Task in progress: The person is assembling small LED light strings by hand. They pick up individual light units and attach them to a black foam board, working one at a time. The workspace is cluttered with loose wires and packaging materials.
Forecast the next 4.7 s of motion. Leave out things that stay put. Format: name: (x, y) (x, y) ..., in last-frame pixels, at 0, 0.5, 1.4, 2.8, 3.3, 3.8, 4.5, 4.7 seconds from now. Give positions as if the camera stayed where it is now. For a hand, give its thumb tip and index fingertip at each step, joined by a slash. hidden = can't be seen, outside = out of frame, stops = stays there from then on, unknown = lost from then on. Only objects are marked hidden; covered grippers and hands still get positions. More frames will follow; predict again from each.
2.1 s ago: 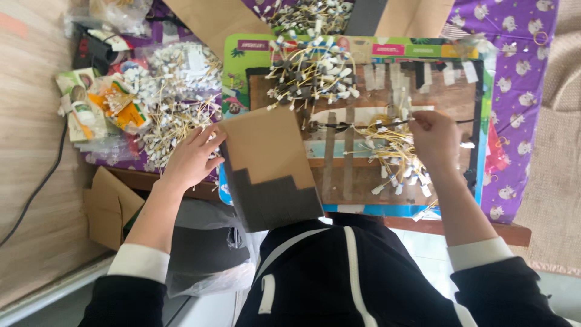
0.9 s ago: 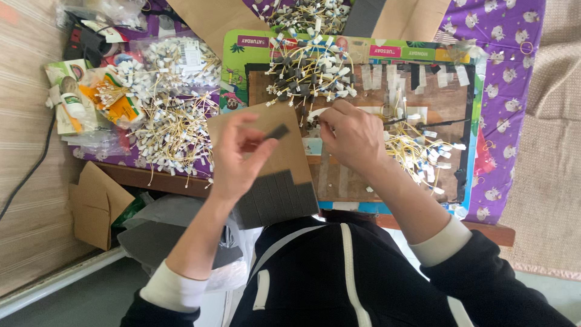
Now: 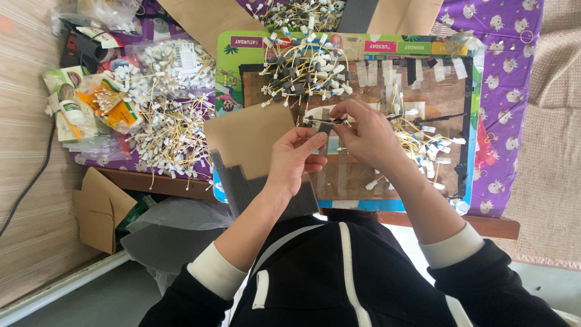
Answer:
short yellow wire with white connectors: (323, 121) (324, 121) (326, 139) hidden hidden hidden hidden hidden
dark gray foam strip: hidden hidden hidden hidden hidden (214, 140) (270, 126) (275, 130)
left hand: (322, 135)/(318, 137) (316, 131)/(312, 134) (308, 114)/(322, 105) (224, 175)/(225, 155) (228, 170)/(223, 158) (218, 147)/(210, 149) (272, 135)/(268, 124) (276, 137)/(274, 127)
right hand: (336, 126)/(335, 112) (337, 122)/(338, 118) (345, 144)/(349, 141) (402, 110)/(403, 108) (412, 108)/(414, 100) (376, 98)/(378, 90) (330, 113)/(332, 111) (326, 121)/(327, 119)

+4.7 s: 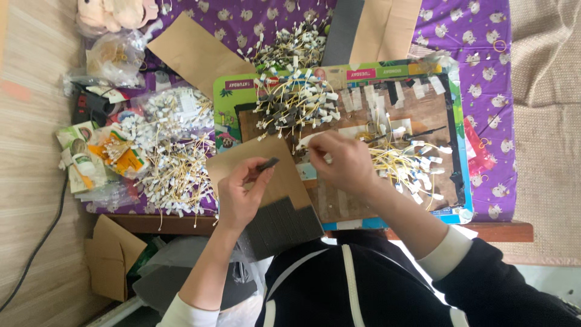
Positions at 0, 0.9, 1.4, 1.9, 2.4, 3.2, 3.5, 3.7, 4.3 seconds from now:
dark gray foam strip: (267, 164) (316, 156) (317, 155) (322, 142) (322, 152) (328, 166) hidden hidden hidden
short yellow wire with white connectors: (305, 148) (315, 148) (315, 149) (320, 143) (322, 154) (332, 166) (289, 103) hidden hidden
left hand: (269, 170)/(266, 162) (313, 159)/(315, 160) (315, 156)/(315, 160) (293, 145)/(321, 156) (326, 157)/(322, 139) (335, 172)/(339, 156) (296, 109)/(295, 99) (280, 133)/(278, 120) (283, 213)/(284, 202)
right hand: (313, 151)/(314, 149) (329, 154)/(326, 136) (330, 155)/(327, 138) (335, 141)/(335, 138) (336, 154)/(338, 148) (338, 165)/(336, 173) (403, 149)/(397, 145) (420, 146)/(412, 136) (371, 138)/(365, 131)

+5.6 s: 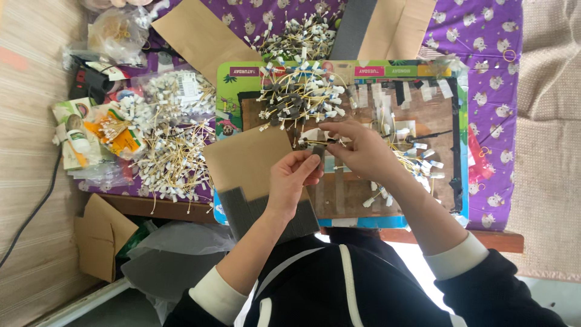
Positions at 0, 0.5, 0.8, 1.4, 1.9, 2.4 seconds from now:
dark gray foam strip: (318, 154) (322, 149) (323, 147) (332, 157) (332, 155) (328, 162)
short yellow wire with white connectors: (318, 143) (319, 143) (320, 144) (327, 150) (327, 157) (328, 162)
left hand: (314, 158)/(317, 157) (317, 149)/(319, 153) (309, 150)/(323, 165) (328, 160)/(329, 145) (303, 131)/(322, 125) (323, 160)/(324, 140)
right hand: (330, 147)/(322, 128) (332, 149)/(331, 138) (332, 143)/(333, 137) (346, 153)/(346, 149) (349, 163)/(349, 157) (345, 161)/(344, 152)

